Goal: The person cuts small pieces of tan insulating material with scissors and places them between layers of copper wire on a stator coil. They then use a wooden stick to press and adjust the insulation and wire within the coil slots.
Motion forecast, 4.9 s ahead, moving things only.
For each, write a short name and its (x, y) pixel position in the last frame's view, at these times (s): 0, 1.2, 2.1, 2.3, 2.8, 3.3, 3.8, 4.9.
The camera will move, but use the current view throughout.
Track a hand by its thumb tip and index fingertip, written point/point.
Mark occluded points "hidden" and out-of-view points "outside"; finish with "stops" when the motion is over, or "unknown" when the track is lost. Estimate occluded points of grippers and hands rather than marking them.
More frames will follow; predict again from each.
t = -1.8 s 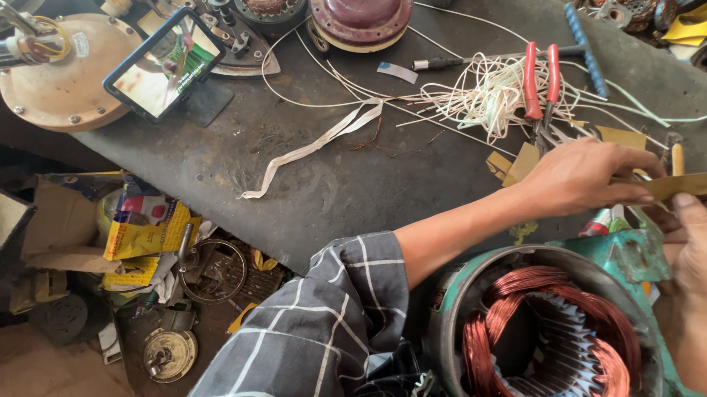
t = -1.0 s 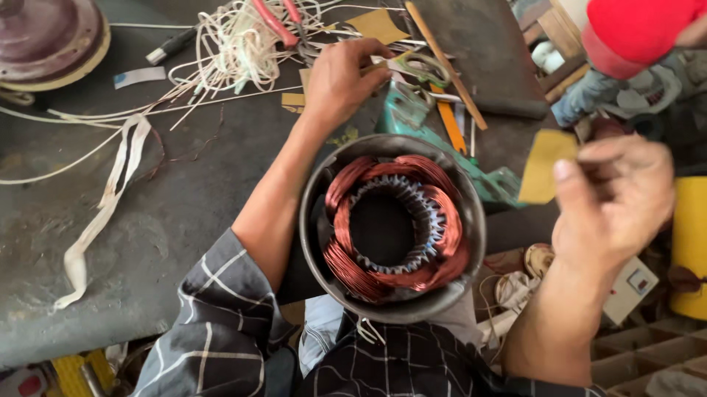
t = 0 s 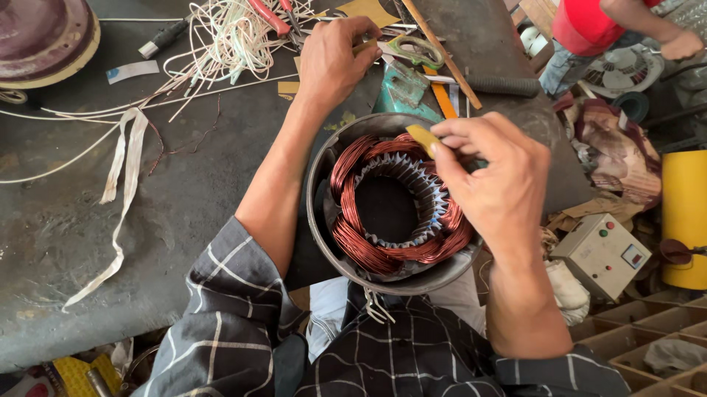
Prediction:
tan insulating paper piece: (363, 46) (364, 44) (358, 41) (355, 35) (350, 35) stops
left hand: (379, 47)/(375, 31) (377, 45)/(374, 30) (374, 42)/(356, 30) (370, 41)/(362, 22) (366, 38)/(360, 22) (362, 37)/(359, 20) (362, 33)/(358, 16) (357, 33)/(355, 16)
right hand: (438, 145)/(444, 128) (424, 145)/(425, 137) (424, 145)/(426, 131) (434, 158)/(432, 138) (438, 171)/(429, 141) (429, 161)/(419, 129) (429, 149)/(417, 121) (430, 153)/(428, 125)

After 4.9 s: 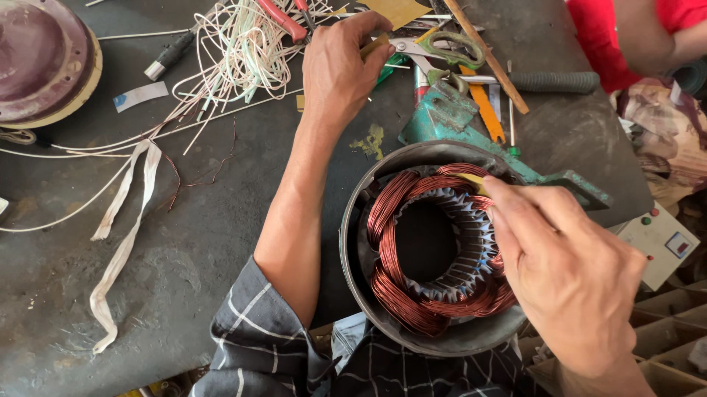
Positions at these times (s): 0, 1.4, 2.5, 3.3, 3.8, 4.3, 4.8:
copper-wound stator in metal housing: (442, 247) (442, 247) (447, 256) stops
tan insulating paper piece: (374, 46) (424, 86) (444, 200) (449, 196) (424, 236) (418, 250) (429, 254)
left hand: (389, 44)/(386, 25) (441, 81)/outside (404, 258)/(374, 173) (401, 251)/(346, 178) (401, 253)/(346, 182) (412, 261)/(350, 184) (423, 267)/(350, 183)
right hand: (490, 211)/(490, 181) (444, 88)/(447, 47) (448, 193)/(439, 181) (458, 204)/(446, 186) (444, 228)/(440, 220) (430, 238)/(436, 232) (436, 249)/(436, 237)

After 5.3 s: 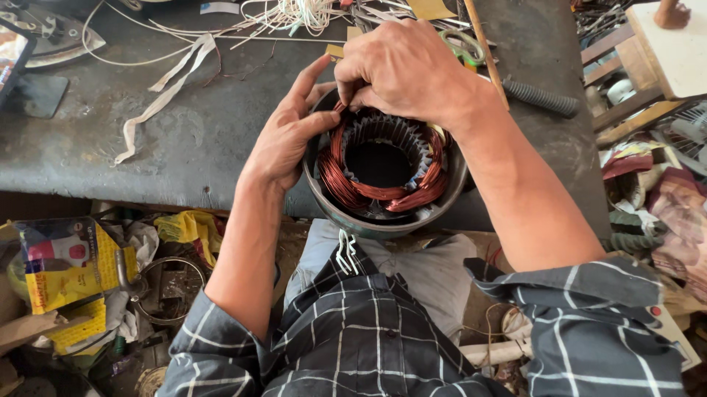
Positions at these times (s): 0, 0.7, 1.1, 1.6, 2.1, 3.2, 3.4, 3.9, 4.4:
tan insulating paper piece: hidden hidden (378, 92) (371, 96) (365, 99) (368, 87) (377, 82) (379, 84) (367, 92)
left hand: (341, 118)/(330, 54) (359, 106)/(343, 44) (357, 104)/(342, 40) (354, 103)/(338, 42) (356, 97)/(350, 47) (355, 97)/(340, 22) (356, 98)/(339, 25) (358, 97)/(362, 21) (354, 108)/(342, 25)
right hand: (356, 104)/(354, 93) (371, 98)/(365, 87) (387, 93)/(382, 82) (378, 93)/(373, 80) (389, 85)/(383, 77) (395, 88)/(390, 75) (393, 87)/(389, 75) (395, 91)/(393, 79) (389, 91)/(385, 79)

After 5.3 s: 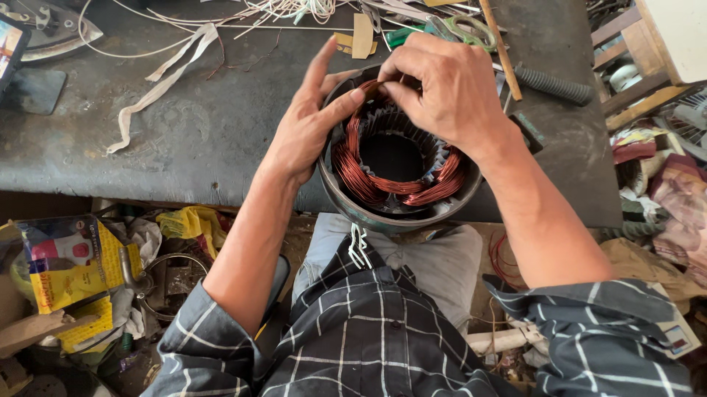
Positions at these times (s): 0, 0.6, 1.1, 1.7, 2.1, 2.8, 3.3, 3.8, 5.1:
copper-wound stator in metal housing: (401, 149) (396, 147) (395, 147) (400, 144) (400, 149) (401, 147) (399, 149) (395, 146) (392, 132)
tan insulating paper piece: (379, 84) hidden hidden hidden hidden hidden hidden hidden (360, 76)
left hand: (360, 96)/(330, 33) (352, 162)/(293, 106) (357, 125)/(295, 57) (362, 100)/(348, 39) (373, 92)/(357, 34) (374, 90)/(358, 27) (373, 90)/(358, 26) (371, 87)/(357, 23) (350, 105)/(383, 27)
right hand: (384, 86)/(392, 76) (375, 87)/(385, 81) (368, 94)/(375, 87) (371, 96)/(368, 87) (384, 83)/(378, 81) (388, 86)/(386, 72) (387, 83)/(384, 70) (390, 88)/(379, 77) (391, 82)/(360, 68)

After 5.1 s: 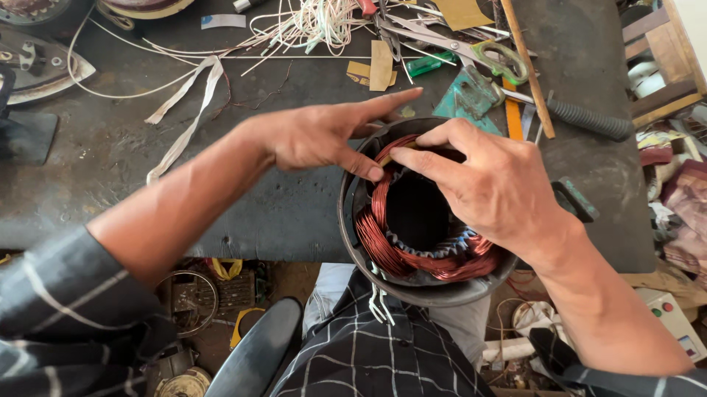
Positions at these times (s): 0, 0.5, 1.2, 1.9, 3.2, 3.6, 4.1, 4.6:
copper-wound stator in metal housing: (429, 212) (425, 207) (438, 241) (454, 250) (392, 192) (371, 182) (356, 179) (357, 183)
tan insulating paper piece: (394, 153) (389, 154) (403, 171) (423, 167) (384, 126) (370, 127) stops
left hand: (383, 184)/(418, 89) (365, 182)/(421, 111) (378, 202)/(410, 143) (369, 221)/(339, 160) (357, 137)/(401, 91) (353, 138)/(400, 87) stops
right hand: (431, 163)/(398, 151) (428, 160)/(405, 144) (439, 175)/(423, 159) (641, 221)/(561, 166) (403, 138)/(396, 114) (384, 127)/(383, 111) stops

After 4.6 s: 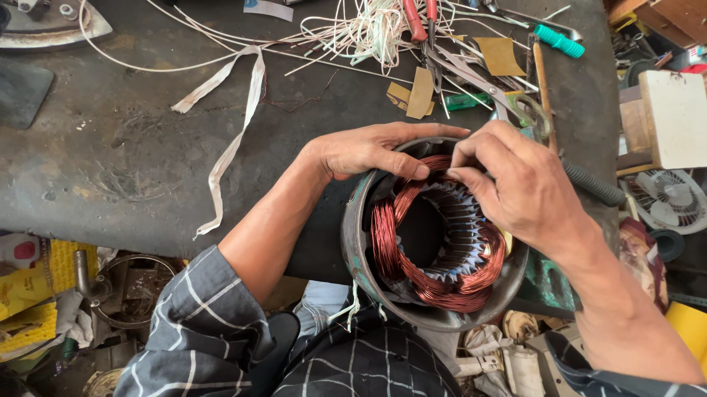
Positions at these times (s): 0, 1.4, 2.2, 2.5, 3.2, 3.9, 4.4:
left hand: (424, 180)/(465, 133) (418, 182)/(464, 133) (413, 158)/(418, 89) (388, 221)/(378, 153) (398, 241)/(379, 151) (428, 164)/(430, 104) (438, 179)/(444, 118)
right hand: (452, 173)/(463, 160) (459, 170)/(465, 157) (451, 171)/(465, 162) (448, 172)/(464, 165) (443, 180)/(454, 165) (445, 178)/(447, 167) (455, 177)/(457, 169)

